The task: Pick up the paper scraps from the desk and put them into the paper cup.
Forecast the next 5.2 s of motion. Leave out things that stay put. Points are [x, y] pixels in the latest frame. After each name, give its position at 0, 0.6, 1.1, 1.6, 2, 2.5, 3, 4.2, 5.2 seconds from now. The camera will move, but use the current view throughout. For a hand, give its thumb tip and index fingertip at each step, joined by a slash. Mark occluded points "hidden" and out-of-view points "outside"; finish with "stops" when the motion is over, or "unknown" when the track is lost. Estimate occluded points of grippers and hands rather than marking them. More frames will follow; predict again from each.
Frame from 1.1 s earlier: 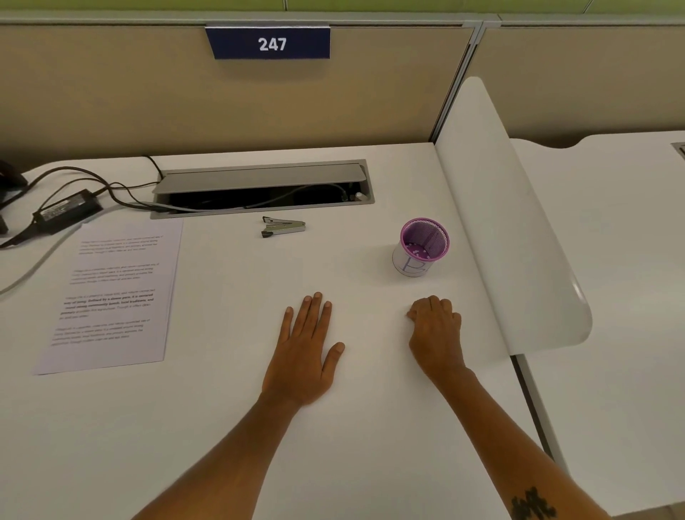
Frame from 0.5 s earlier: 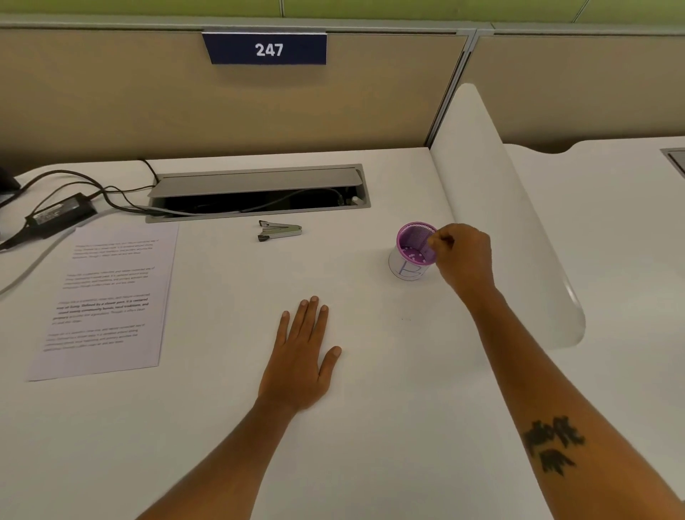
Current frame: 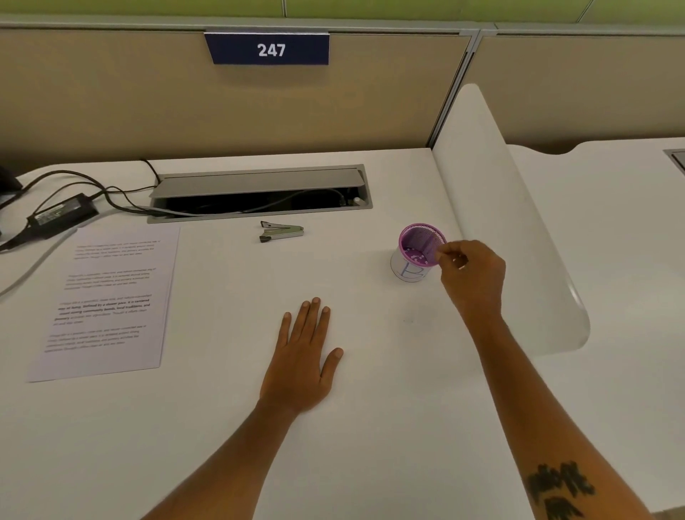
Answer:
tiny paper scrap: [406, 321] [406, 321] [405, 321] [400, 321] [401, 319] [419, 283] [440, 242] hidden hidden
right hand: [443, 254]/[441, 250] [408, 336]/[411, 322] [408, 328]/[408, 320] [404, 323]/[405, 321] [411, 323]/[405, 326] [409, 334]/[406, 325] [447, 248]/[440, 253] [418, 320]/[415, 321] [419, 338]/[409, 331]

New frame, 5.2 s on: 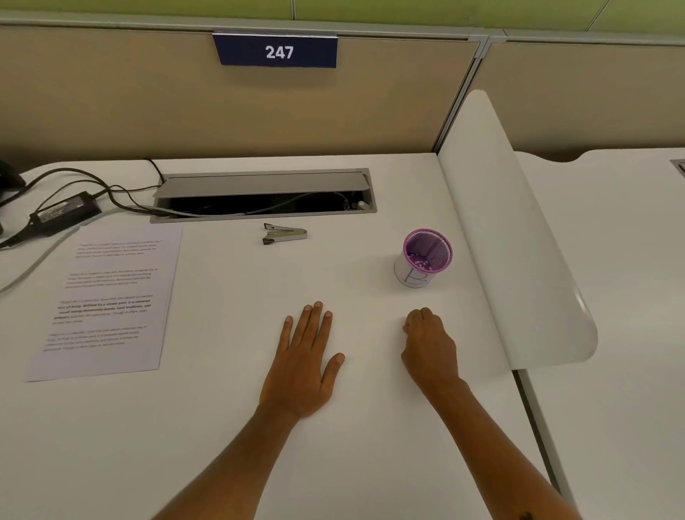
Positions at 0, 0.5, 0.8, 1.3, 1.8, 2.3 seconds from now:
tiny paper scrap: [407, 325] [434, 269] [435, 241] [437, 245] stops
right hand: [422, 345]/[412, 337] [452, 283]/[446, 283] [446, 253]/[439, 252] [448, 248]/[440, 245] [447, 249]/[439, 246] [443, 252]/[445, 250]

